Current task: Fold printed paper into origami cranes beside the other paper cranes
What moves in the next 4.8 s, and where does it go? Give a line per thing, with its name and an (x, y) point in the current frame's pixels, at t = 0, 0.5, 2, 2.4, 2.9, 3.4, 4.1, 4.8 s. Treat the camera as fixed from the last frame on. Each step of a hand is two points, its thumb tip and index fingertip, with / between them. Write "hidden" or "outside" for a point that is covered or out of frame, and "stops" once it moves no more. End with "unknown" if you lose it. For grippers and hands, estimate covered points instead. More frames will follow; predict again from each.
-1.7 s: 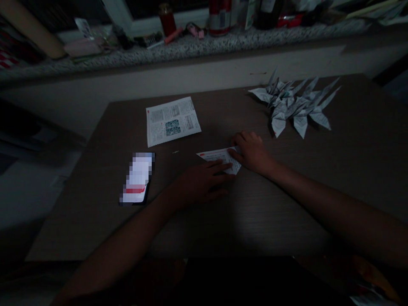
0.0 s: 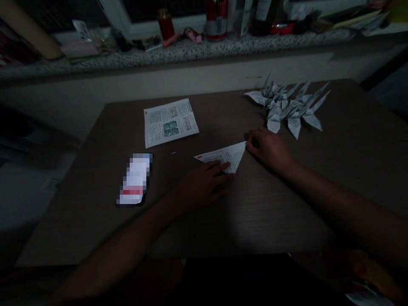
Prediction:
folded printed paper: (224, 157) (223, 157) (217, 151) (220, 154) (223, 161) (225, 162) (225, 161) (234, 155)
left hand: (228, 193)/(235, 177) (227, 192)/(235, 176) (223, 177)/(225, 161) (222, 172)/(219, 157) (222, 178)/(224, 162) (219, 176)/(223, 165) (218, 168)/(221, 165) (221, 161)/(224, 159)
right hand: (248, 142)/(248, 144) (234, 173)/(223, 155) (239, 171)/(227, 160) (234, 186)/(219, 176) (240, 171)/(228, 160) (242, 171)/(231, 164) (242, 165)/(236, 160) (233, 173)/(226, 164)

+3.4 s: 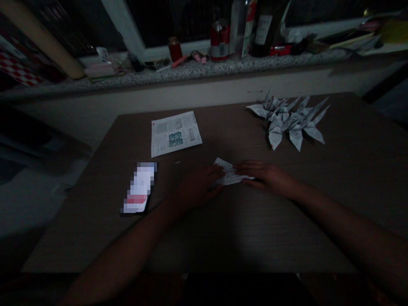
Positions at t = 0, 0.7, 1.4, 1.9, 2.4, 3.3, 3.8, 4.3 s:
folded printed paper: (228, 173) (228, 172) (237, 166) (235, 167) (229, 172) (226, 177) (227, 178) (230, 174)
left hand: (221, 186)/(226, 175) (221, 179)/(224, 175) (223, 172)/(227, 170) (218, 172)/(228, 164) (221, 178)/(229, 171) (214, 173)/(219, 168) (215, 174)/(222, 171) (218, 173)/(225, 146)
right hand: (244, 181)/(234, 175) (244, 176)/(239, 171) (235, 184)/(229, 174) (241, 179)/(232, 175) (241, 181)/(231, 178) (244, 177)/(234, 171) (243, 179)/(235, 174) (245, 173)/(240, 172)

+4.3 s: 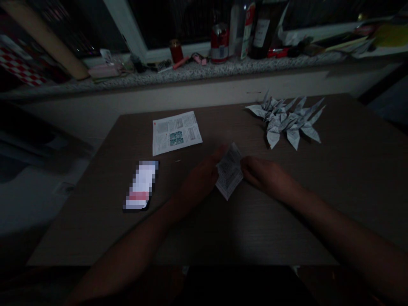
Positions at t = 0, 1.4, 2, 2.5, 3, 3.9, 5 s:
folded printed paper: (229, 172) (230, 176) (228, 180) (230, 182) (229, 183) (237, 187) (236, 191)
left hand: (217, 171)/(224, 145) (221, 185)/(230, 172) (218, 168)/(218, 158) (223, 168)/(222, 168) (222, 166)/(220, 169) (223, 171)/(222, 175) (227, 173)/(224, 177)

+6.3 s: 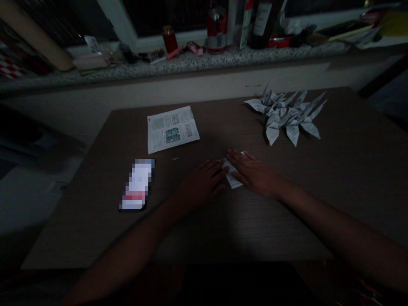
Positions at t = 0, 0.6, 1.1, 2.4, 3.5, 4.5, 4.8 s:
folded printed paper: (237, 170) (236, 170) (236, 170) (229, 169) (225, 168) (231, 174) (231, 175)
left hand: (225, 187)/(229, 170) (220, 199)/(234, 187) (222, 201)/(236, 192) (224, 190)/(227, 174) (221, 187)/(224, 171) (230, 197)/(238, 182) (230, 196)/(239, 183)
right hand: (233, 175)/(224, 156) (234, 175)/(225, 156) (232, 176)/(227, 153) (240, 172)/(232, 161) (243, 170)/(236, 169) (234, 164)/(238, 165) (238, 164)/(239, 165)

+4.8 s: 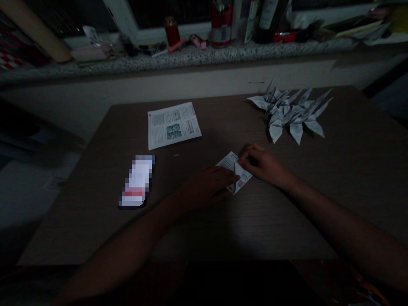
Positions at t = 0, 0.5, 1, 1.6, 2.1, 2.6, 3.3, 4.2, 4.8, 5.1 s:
left hand: (232, 194)/(241, 180) (232, 195)/(238, 181) (231, 195)/(238, 182) (231, 195)/(237, 181) (230, 193)/(235, 180) (222, 182)/(232, 175) (216, 185)/(232, 181) (216, 186)/(232, 182) (219, 183)/(235, 175) (221, 183)/(233, 174)
right hand: (241, 162)/(241, 163) (236, 161)/(240, 163) (236, 161)/(240, 162) (235, 161)/(240, 161) (240, 165)/(236, 162) (248, 200)/(236, 190) stops

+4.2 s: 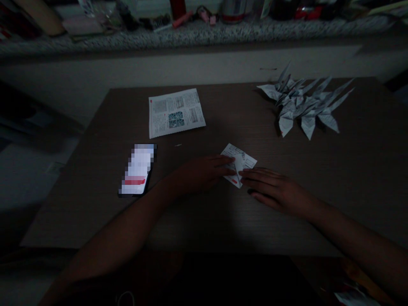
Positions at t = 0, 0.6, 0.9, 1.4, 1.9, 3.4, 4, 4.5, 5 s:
left hand: (218, 178)/(235, 175) (222, 176)/(239, 167) (223, 175)/(236, 167) (224, 174)/(236, 164) stops

